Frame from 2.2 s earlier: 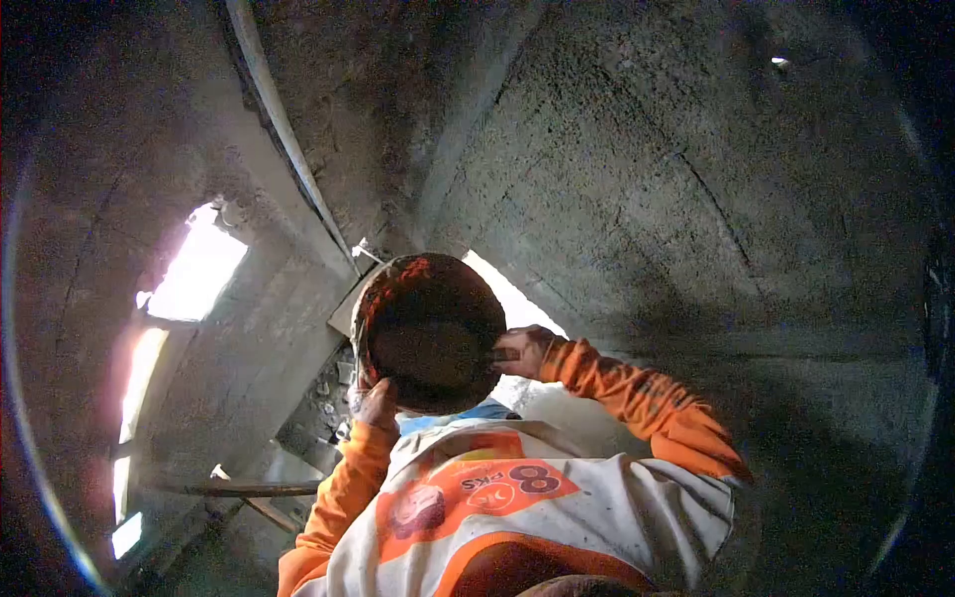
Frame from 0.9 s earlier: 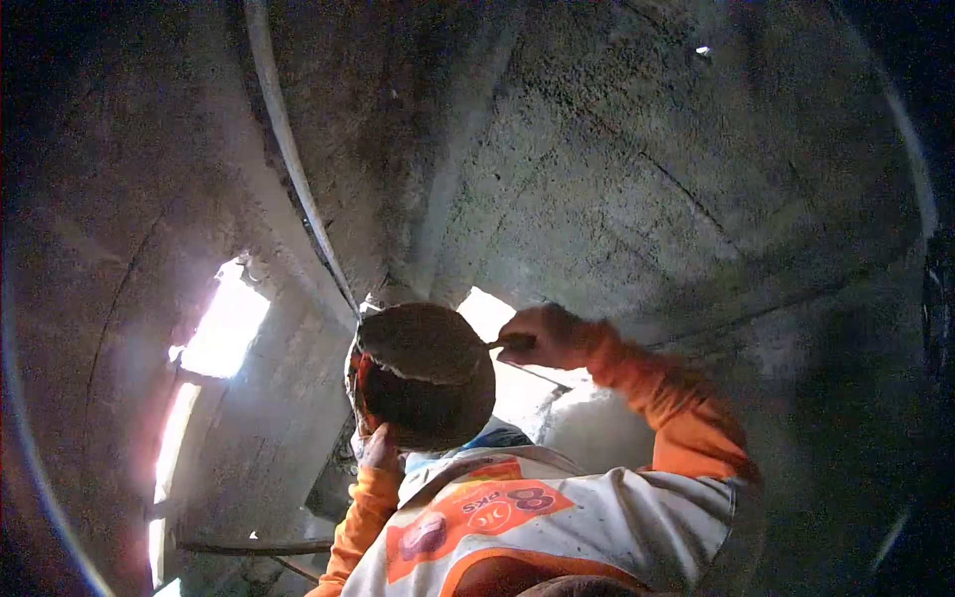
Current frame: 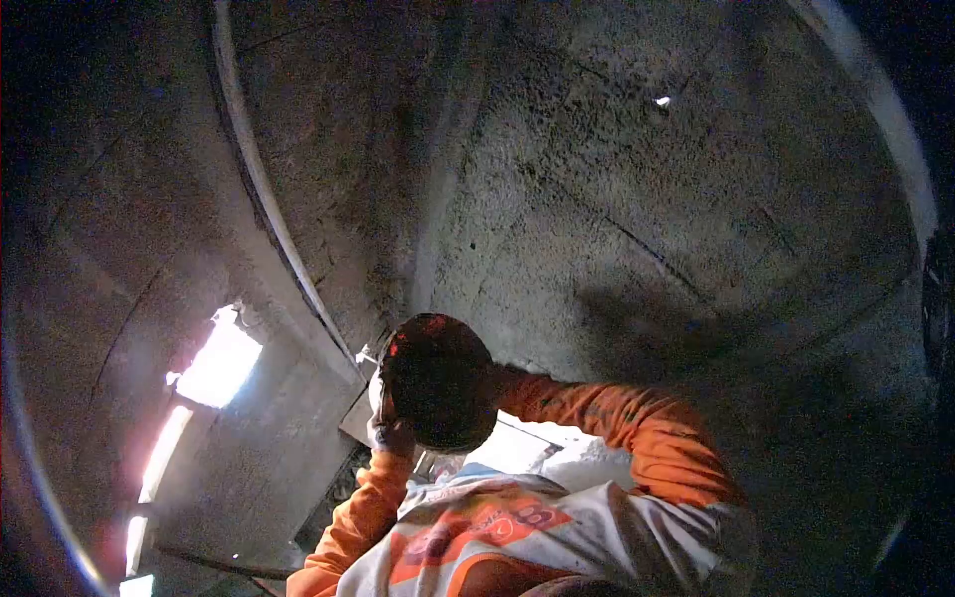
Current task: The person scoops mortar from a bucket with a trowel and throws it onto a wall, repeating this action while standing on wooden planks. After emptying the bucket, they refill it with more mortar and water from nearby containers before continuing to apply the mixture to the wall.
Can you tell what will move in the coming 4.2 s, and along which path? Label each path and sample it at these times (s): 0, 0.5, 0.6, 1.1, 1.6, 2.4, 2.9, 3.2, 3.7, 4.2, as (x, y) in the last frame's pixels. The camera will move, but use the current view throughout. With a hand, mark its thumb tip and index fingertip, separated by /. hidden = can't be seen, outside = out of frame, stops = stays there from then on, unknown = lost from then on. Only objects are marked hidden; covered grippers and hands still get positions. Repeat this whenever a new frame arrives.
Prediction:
mortar-stained orange bucket: (434, 384) (442, 404) (441, 403) (420, 408) (408, 401) (424, 407) (385, 421) (379, 414) (401, 419) (414, 412)
trowel with wooden handle: hidden hidden hidden (440, 390) (673, 113) (474, 260) (522, 95) (458, 255) (407, 443) (428, 416)
left hand: (403, 414)/(387, 385) (410, 429)/(405, 402) (408, 429)/(402, 406) (390, 440)/(383, 429) (381, 440)/(370, 419) (392, 441)/(383, 420) (362, 459)/(350, 441) (352, 448)/(343, 430) (375, 434)/(374, 423) (390, 433)/(388, 426)
right hand: (477, 384)/(471, 361) (483, 433)/(471, 416) (496, 426)/(491, 416) (499, 399)/(503, 386) (672, 140)/(665, 156) (517, 301)/(515, 292) (524, 134)/(532, 125) (497, 306)/(489, 272) (435, 461)/(428, 452) (450, 433)/(458, 426)

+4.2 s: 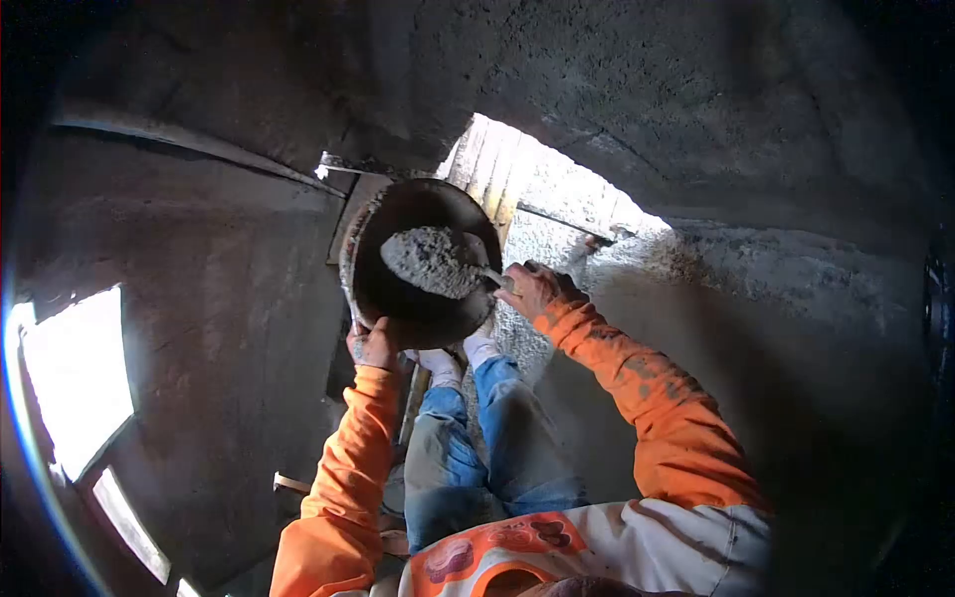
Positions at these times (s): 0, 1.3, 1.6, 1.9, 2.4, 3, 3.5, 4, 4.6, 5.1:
mortar-stained orange bucket: (421, 264) (436, 276) (416, 287) (397, 298) (433, 282) (441, 306) (410, 294) (409, 297) (460, 395) (484, 472)
trowel with wooden handle: (451, 266) (457, 299) (455, 282) (553, 256) (500, 222) (486, 303) (459, 311) (744, 113) (505, 275) (542, 329)
left hand: (387, 319)/(380, 308) (406, 325)/(405, 311) (392, 334)/(387, 324) (382, 346)/(376, 335) (411, 338)/(405, 314) (436, 363)/(426, 345) (385, 347)/(377, 341) (384, 358)/(378, 342) (392, 479)/(366, 426) (396, 523)/(380, 493)
right hand: (499, 293)/(511, 276) (495, 309)/(493, 298) (511, 300)/(517, 284) (548, 226)/(556, 235) (533, 262)/(529, 226) (502, 312)/(494, 305) (522, 328)/(526, 310) (756, 197)/(751, 204) (530, 284)/(524, 261) (553, 354)/(546, 307)

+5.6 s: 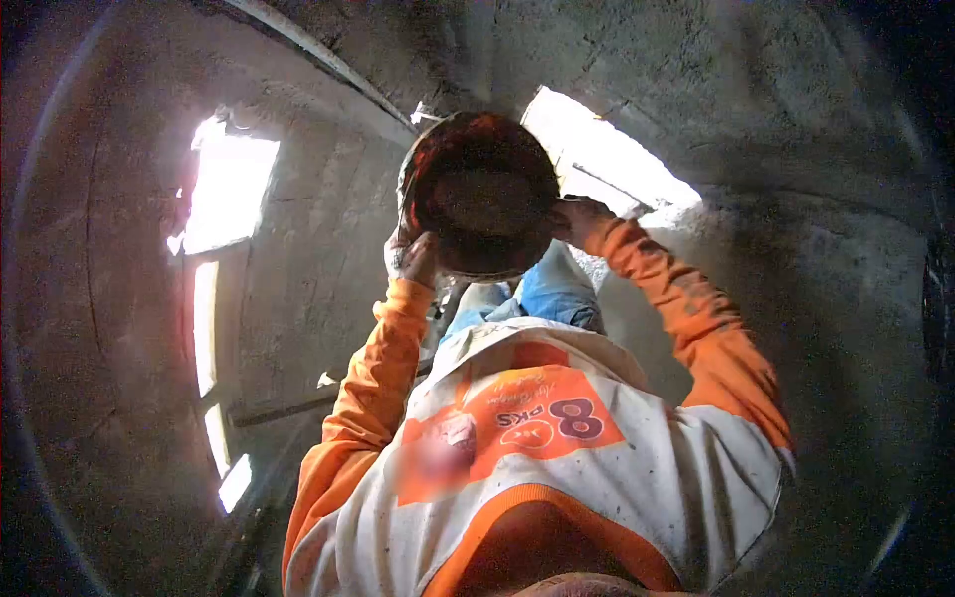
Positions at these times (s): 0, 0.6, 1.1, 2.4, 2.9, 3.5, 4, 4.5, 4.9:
mortar-stained orange bucket: (477, 196) (442, 206) (475, 191) (428, 189) (441, 217) (469, 202) (477, 190) (446, 204) (446, 211)
trowel with wooden handle: (504, 204) (578, 136) (551, 179) hidden hidden hidden (506, 180) (493, 228) outside
left hand: (433, 233)/(430, 213) (421, 249)/(416, 240) (444, 222)/(434, 192) (373, 238)/(359, 195) (387, 237)/(373, 204) (411, 220)/(407, 185) (421, 217)/(412, 188) (410, 248)/(391, 220) (412, 247)/(399, 225)
right hand: (542, 232)/(543, 215) (603, 127)/(609, 134) (589, 220)/(589, 215) unknown

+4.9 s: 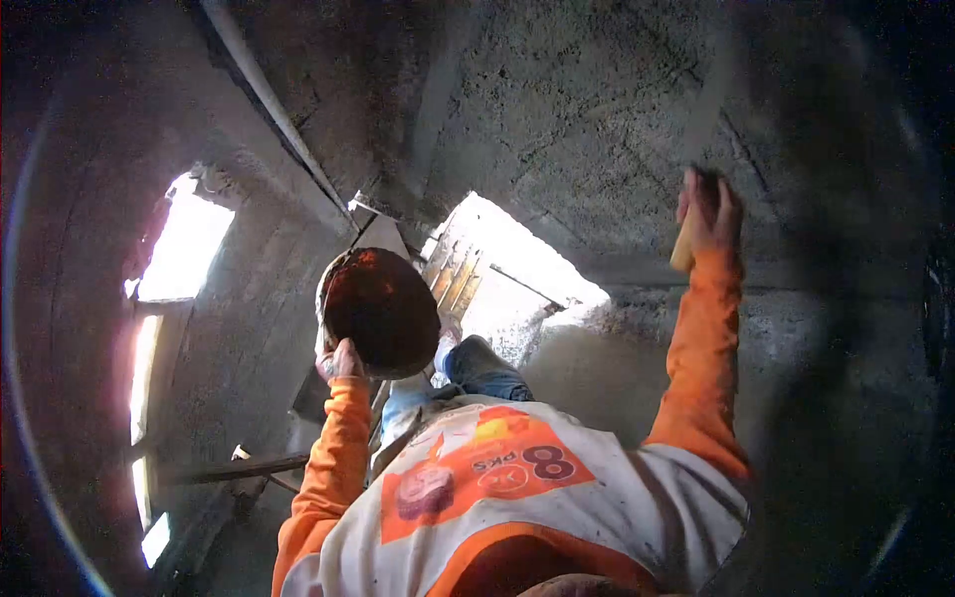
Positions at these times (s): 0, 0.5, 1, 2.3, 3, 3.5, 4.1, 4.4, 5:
mortar-stained orange bucket: (378, 313) (415, 294) (397, 293) (427, 294) (415, 307) (393, 312) (408, 287) (440, 298) (408, 311)
trowel with wooden handle: (704, 137) (540, 220) (423, 287) hidden (413, 316) (434, 299) (681, 242) (623, 276) (444, 371)
left hand: (345, 342)/(336, 321) (416, 305)/(417, 283) (350, 311)/(346, 286) (385, 306)/(381, 274) (355, 319)/(349, 287) (356, 320)/(344, 302) (353, 318)/(348, 296) (395, 323)/(376, 279) (340, 321)/(327, 284)
right hand: (689, 174)/(686, 187) (474, 296)/(461, 278) (469, 311)/(474, 299) (471, 337)/(461, 315) (456, 356)/(446, 329) (496, 327)/(509, 309) (686, 240)/(674, 246) (454, 317)/(452, 289) (403, 373)/(394, 320)

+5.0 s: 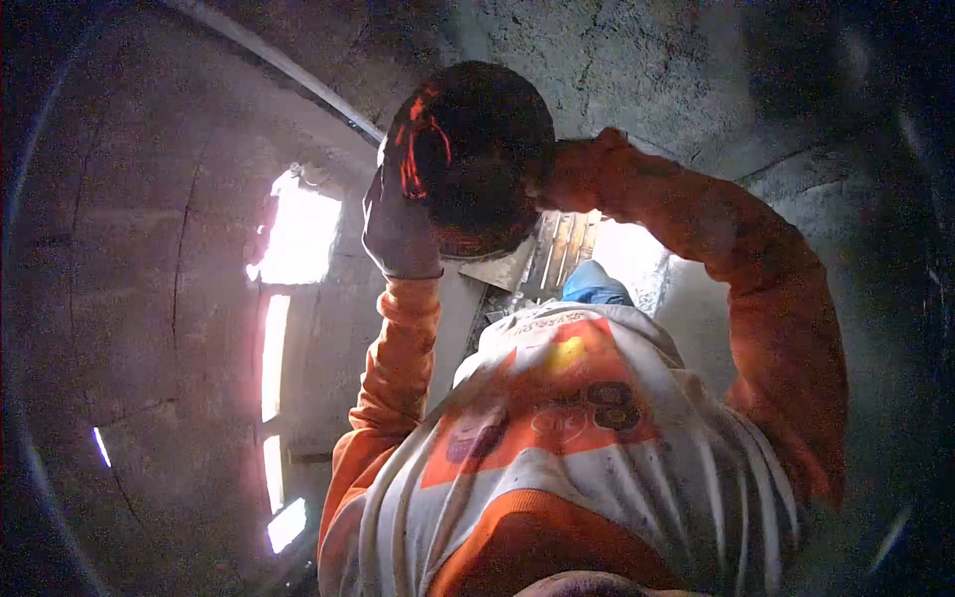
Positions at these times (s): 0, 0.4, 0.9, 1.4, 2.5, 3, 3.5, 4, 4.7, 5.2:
mortar-stained orange bucket: (467, 160) (461, 150) (473, 168) (488, 155) (476, 236) (456, 265) (474, 254) (501, 253) (623, 272) (644, 282)
trowel with wooden handle: (500, 185) hidden hidden hidden (551, 199) (538, 131) hidden (664, 316) (595, 408) (591, 410)
left hand: (413, 180)/(396, 151) (392, 185)/(374, 165) (395, 184)/(379, 159) (433, 165)/(415, 130) (433, 264)/(422, 248) (427, 298)/(419, 291) (448, 285)/(444, 282) (476, 259)/(473, 259) (603, 264)/(599, 270) (631, 286)/(627, 292)
right hand: (459, 184)/(447, 153) (464, 163)/(455, 135) (470, 165)/(461, 139) (496, 172)/(489, 149) (581, 230)/(591, 215) (608, 154)/(615, 143) unknown

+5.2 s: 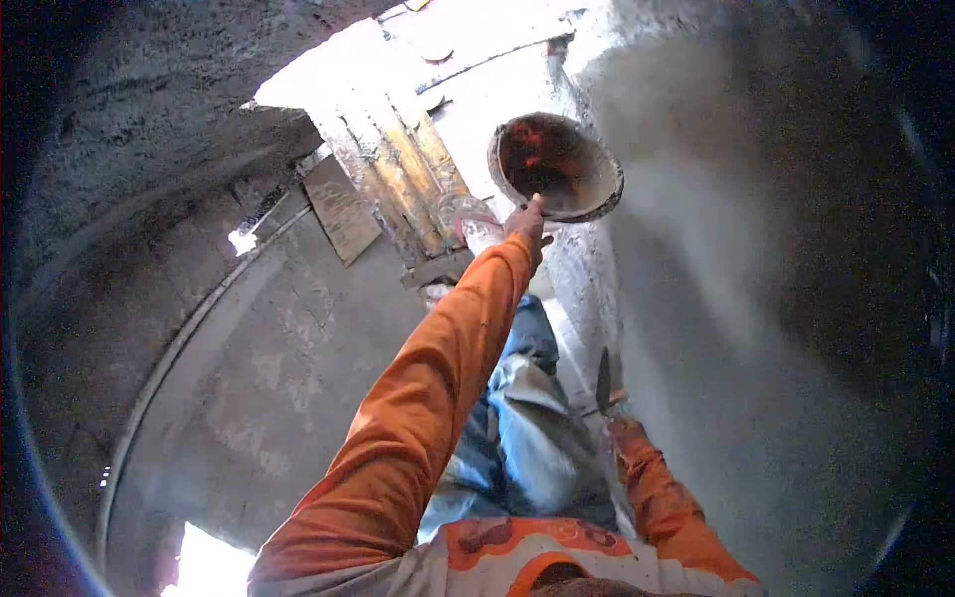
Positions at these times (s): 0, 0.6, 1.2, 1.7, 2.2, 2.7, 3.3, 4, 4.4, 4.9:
trowel with wooden handle: (604, 391) (604, 335) (569, 266) (378, 377) (379, 410) (381, 347) (385, 296) (390, 295) (389, 314) (371, 365)
mortar-stained orange bucket with wire handle: hidden hidden hidden hidden hidden hidden (452, 31) (444, 80) (431, 91) (353, 187)
left hand: (538, 197)/(539, 203) (444, 383)/(431, 365) (441, 503)/(447, 486) (409, 392)/(450, 376) (390, 413)/(414, 409) (399, 365)/(415, 364) (401, 316)/(427, 312) (408, 314)/(431, 321) (414, 328)/(438, 323) (397, 377)/(422, 367)
right hand: (609, 422)/(611, 426) (613, 374)/(620, 369) (580, 302)/(598, 295) (436, 439)/(414, 386) (557, 203)/(563, 158) (485, 81)/(500, 62) outside (456, 20)/(477, 29) (459, 83)/(476, 80) (364, 162)/(393, 154)

